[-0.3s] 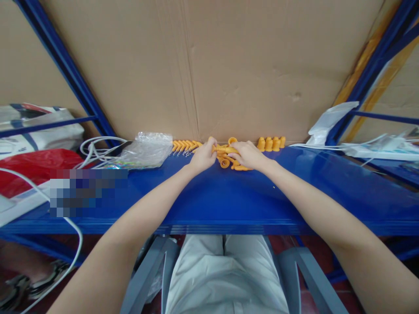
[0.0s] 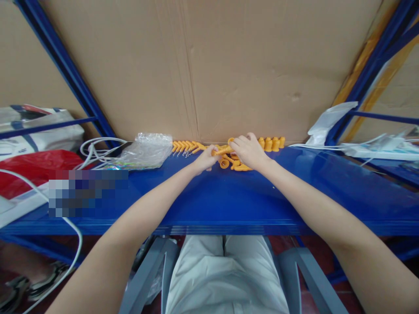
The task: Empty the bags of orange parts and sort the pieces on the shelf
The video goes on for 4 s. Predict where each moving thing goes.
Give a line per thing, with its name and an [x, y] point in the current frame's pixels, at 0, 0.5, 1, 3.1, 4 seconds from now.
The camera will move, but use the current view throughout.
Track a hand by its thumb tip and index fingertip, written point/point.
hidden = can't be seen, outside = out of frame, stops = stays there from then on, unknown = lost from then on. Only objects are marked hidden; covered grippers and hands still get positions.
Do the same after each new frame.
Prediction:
orange T-handle corkscrew: [212, 154] [212, 158] [211, 157] [207, 146] [208, 144]
orange corkscrew sleeve: [227, 151] [227, 154] [228, 156] [287, 148] [287, 147]
left hand: [220, 156]/[218, 152] [224, 163]/[217, 158] [220, 160]/[215, 154] [210, 149]/[215, 153] [210, 147]/[215, 151]
right hand: [231, 150]/[229, 148] [234, 152]/[228, 149] [232, 158]/[229, 154] [283, 149]/[287, 152] [283, 154]/[282, 152]

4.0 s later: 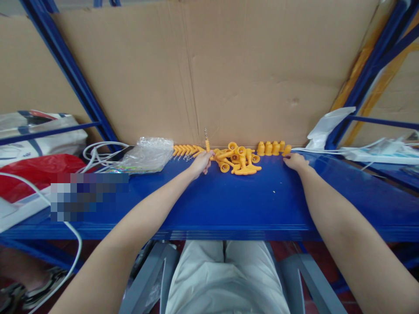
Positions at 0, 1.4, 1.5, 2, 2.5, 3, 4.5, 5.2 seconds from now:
orange T-handle corkscrew: [208, 148] [195, 139] [198, 141] [198, 143] [204, 144] [205, 145] hidden [197, 150]
left hand: [211, 151]/[216, 155] [196, 149]/[201, 144] [198, 151]/[204, 146] [201, 153]/[202, 145] [204, 153]/[209, 144] [207, 154]/[210, 144] unknown
right hand: [284, 158]/[282, 155] [279, 157]/[278, 155] [279, 158]/[278, 156] [279, 157]/[277, 154] [279, 157]/[278, 155] [279, 157]/[277, 155] [279, 147]/[277, 149] [226, 157]/[225, 156]

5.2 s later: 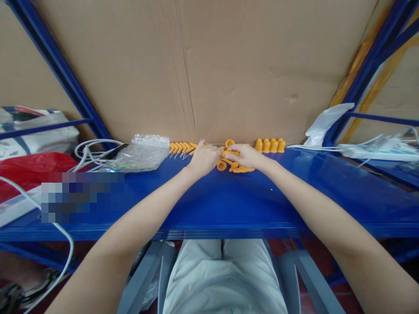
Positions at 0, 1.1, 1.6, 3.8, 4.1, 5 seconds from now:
orange T-handle corkscrew: [211, 150] [206, 159] [215, 159] [209, 161] [211, 155] [200, 145]
orange corkscrew sleeve: [230, 154] [224, 153] [226, 158] [262, 151] stops
left hand: [218, 154]/[221, 154] [227, 156]/[222, 166] [219, 161]/[218, 161] [223, 159]/[215, 163] [215, 148]/[212, 152] [199, 152]/[201, 149]
right hand: [223, 155]/[223, 154] [227, 149]/[222, 153] [228, 161]/[227, 156] [259, 157]/[261, 154] [261, 155]/[263, 155] [260, 154]/[262, 151]

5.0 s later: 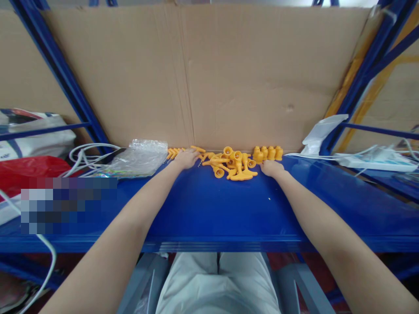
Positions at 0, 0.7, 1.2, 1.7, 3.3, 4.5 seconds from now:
orange T-handle corkscrew: hidden hidden [209, 159] hidden [203, 152] [202, 152]
orange corkscrew sleeve: hidden hidden [220, 162] hidden [214, 158] [233, 154]
left hand: [197, 158]/[199, 155] [201, 155]/[202, 151] [205, 165]/[208, 167] unknown
right hand: [258, 161]/[260, 158] [261, 162]/[263, 164] [260, 162]/[262, 164] [261, 163]/[262, 164] [252, 159]/[252, 159] [233, 156]/[229, 152]

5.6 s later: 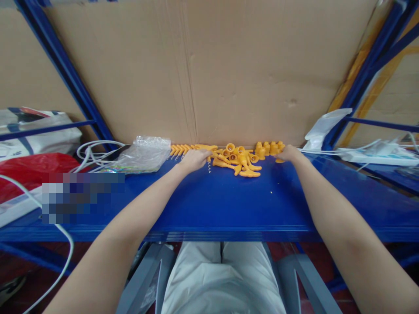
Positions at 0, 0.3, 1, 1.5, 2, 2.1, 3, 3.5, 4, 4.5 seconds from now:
orange T-handle corkscrew: [210, 151] [210, 147] [201, 139] [202, 145] stops
orange corkscrew sleeve: [280, 160] [276, 157] [269, 153] stops
orange corkscrew with sleeve: hidden hidden hidden hidden [212, 152] [213, 153] [217, 143] [228, 150] [226, 155] [226, 156]
left hand: [204, 157]/[211, 155] [206, 156]/[213, 151] [202, 150]/[203, 144] [206, 152]/[204, 147] [209, 154]/[213, 150] [211, 157]/[217, 154] [222, 141]/[219, 147] [223, 156]/[226, 152] [218, 157]/[223, 157] [221, 160]/[222, 161]
right hand: [274, 156]/[279, 153] [275, 155]/[276, 156] [268, 158]/[270, 161] [268, 159]/[268, 160] [266, 161]/[266, 158] [265, 162]/[265, 157] [224, 157]/[224, 150] [231, 151]/[229, 147] [229, 158]/[227, 154] [229, 159]/[227, 155]

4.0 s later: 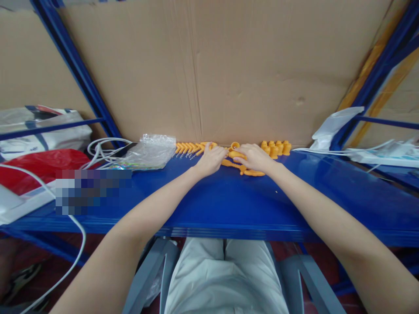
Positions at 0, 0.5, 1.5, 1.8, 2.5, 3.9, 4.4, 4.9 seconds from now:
orange corkscrew with sleeve: [230, 154] [231, 155] [233, 157] [232, 155] [231, 155] [237, 158] [236, 158] [232, 161]
left hand: [222, 156]/[227, 156] [225, 158]/[226, 159] [225, 161]/[228, 161] [224, 159]/[228, 158] [228, 157]/[228, 159] [229, 161]/[233, 161] [234, 162]/[234, 164] [236, 164]/[233, 169]
right hand: [233, 157]/[232, 152] [233, 157]/[232, 153] [232, 161]/[232, 160] [232, 158]/[232, 157] [231, 157]/[232, 155] [236, 159]/[240, 160] [239, 157]/[241, 159] [236, 159]/[236, 160]

